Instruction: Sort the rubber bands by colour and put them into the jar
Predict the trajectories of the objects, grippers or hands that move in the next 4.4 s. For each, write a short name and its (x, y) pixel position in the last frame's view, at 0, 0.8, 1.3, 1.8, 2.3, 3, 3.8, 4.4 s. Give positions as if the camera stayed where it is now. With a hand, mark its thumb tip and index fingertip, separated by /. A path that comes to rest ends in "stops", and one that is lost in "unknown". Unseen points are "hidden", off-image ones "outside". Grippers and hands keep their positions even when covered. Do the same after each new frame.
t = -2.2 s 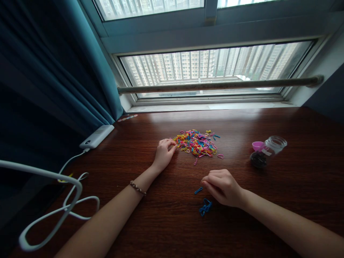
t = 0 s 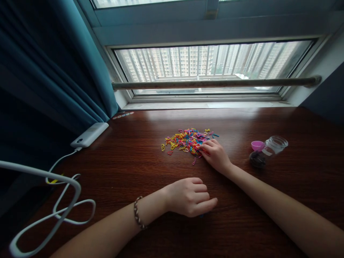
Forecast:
blue rubber band: hidden hidden hidden hidden hidden (209, 176) (211, 197) (211, 197)
left hand: (210, 209)/(215, 202) (172, 135)/(172, 133) (178, 142)/(176, 141) (176, 140)/(175, 140) (176, 140)/(177, 139) (203, 177)/(205, 177) (196, 157)/(196, 158) (191, 151)/(193, 150)
right hand: (201, 151)/(198, 150) (207, 142)/(206, 142) (202, 188)/(198, 188) (200, 152)/(199, 155) (207, 146)/(203, 143) (209, 142)/(205, 140) (208, 142)/(207, 142) (203, 149)/(202, 155)

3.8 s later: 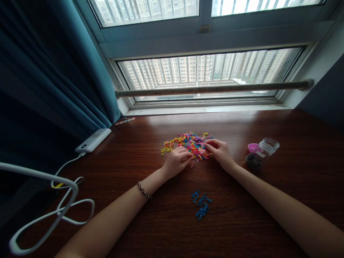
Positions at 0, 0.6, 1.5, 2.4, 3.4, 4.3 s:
left hand: (194, 160)/(194, 161) (189, 154)/(191, 154) (190, 156)/(191, 152) (186, 152)/(186, 153) (206, 203)/(209, 204) (177, 146)/(176, 146)
right hand: (204, 145)/(204, 146) (199, 153)/(199, 158) (202, 156)/(203, 158) (200, 155)/(199, 153) (213, 148)/(210, 142) (210, 141)/(210, 140)

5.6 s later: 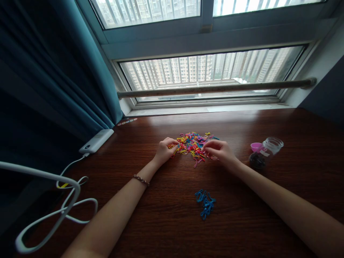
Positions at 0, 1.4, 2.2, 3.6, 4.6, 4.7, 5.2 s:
blue rubber band: hidden hidden hidden hidden hidden (204, 177) (200, 187)
left hand: (178, 145)/(180, 145) (195, 159)/(198, 158) (189, 151)/(191, 143) (186, 149)/(189, 143) (192, 159)/(194, 158) (200, 177)/(203, 177) (197, 167)/(198, 169)
right hand: (206, 150)/(204, 150) (213, 141)/(212, 140) (203, 193)/(195, 190) (198, 184)/(193, 183) (221, 140)/(215, 140) (221, 140)/(215, 139) (219, 138)/(215, 135)

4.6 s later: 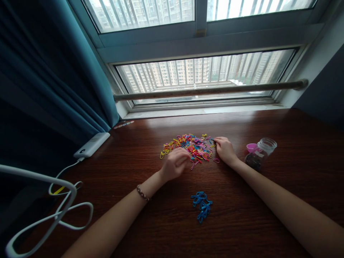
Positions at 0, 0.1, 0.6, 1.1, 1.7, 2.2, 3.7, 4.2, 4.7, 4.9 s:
blue rubber band: hidden (201, 180) (197, 189) (197, 189) (197, 189) (197, 189) hidden hidden hidden hidden
blue rubber band: (212, 139) (212, 139) (212, 137) (194, 193) hidden hidden hidden hidden hidden hidden
left hand: (189, 161)/(191, 161) (196, 180)/(199, 179) (193, 170)/(195, 171) (181, 151)/(185, 146) (179, 149)/(183, 145) (177, 147)/(179, 148) (189, 158)/(190, 161) (182, 151)/(186, 142) (180, 150)/(181, 143) (180, 148)/(179, 142)
right hand: (218, 142)/(212, 141) (218, 142)/(212, 141) (215, 140)/(212, 137) (198, 189)/(191, 190) (211, 146)/(207, 144) (205, 148)/(202, 148) (209, 146)/(205, 143) (208, 150)/(206, 146) (208, 145)/(205, 144) (207, 146)/(204, 145)

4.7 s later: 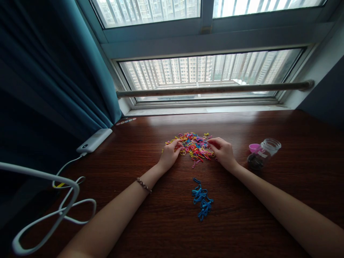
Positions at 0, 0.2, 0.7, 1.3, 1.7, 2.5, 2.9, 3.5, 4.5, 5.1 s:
blue rubber band: hidden hidden hidden (196, 166) (196, 192) (196, 190) hidden hidden hidden hidden
blue rubber band: hidden hidden hidden hidden hidden hidden hidden (198, 177) (199, 187) hidden
left hand: (182, 148)/(183, 141) (181, 146)/(181, 141) (179, 143)/(179, 142) (179, 144)/(179, 141) (178, 145)/(179, 140) (180, 145)/(179, 140) (179, 145)/(181, 140) (197, 177)/(200, 172) (190, 155)/(194, 146) (189, 153)/(192, 147)
right hand: (210, 144)/(207, 143) (209, 145)/(206, 144) (208, 146)/(205, 145) (199, 168)/(198, 166) (201, 194)/(196, 191) (198, 187)/(194, 183) (197, 164)/(196, 164) (211, 148)/(206, 148) (213, 146)/(209, 140) (211, 148)/(206, 148)

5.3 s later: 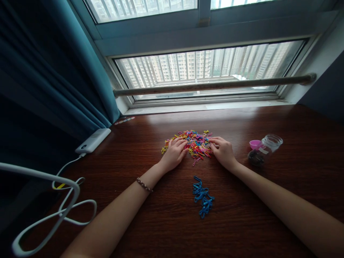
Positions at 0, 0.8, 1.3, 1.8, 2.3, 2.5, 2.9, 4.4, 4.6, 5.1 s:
blue rubber band: hidden hidden (196, 178) (184, 209) stops
blue rubber band: hidden hidden hidden (194, 162) (199, 184) (199, 184) hidden hidden hidden hidden
left hand: (188, 150)/(190, 143) (189, 152)/(190, 142) (181, 144)/(182, 143) (193, 161)/(195, 162) (198, 169)/(194, 172) (186, 148)/(188, 142) (182, 148)/(184, 144) (180, 145)/(180, 144) (188, 154)/(189, 154) (201, 181)/(204, 182)
right hand: (211, 144)/(207, 142) (210, 142)/(208, 139) (198, 173)/(195, 172) (213, 141)/(210, 140) (214, 143)/(209, 143) (214, 143)/(209, 143) (212, 142)/(209, 141) (204, 147)/(199, 145) stops

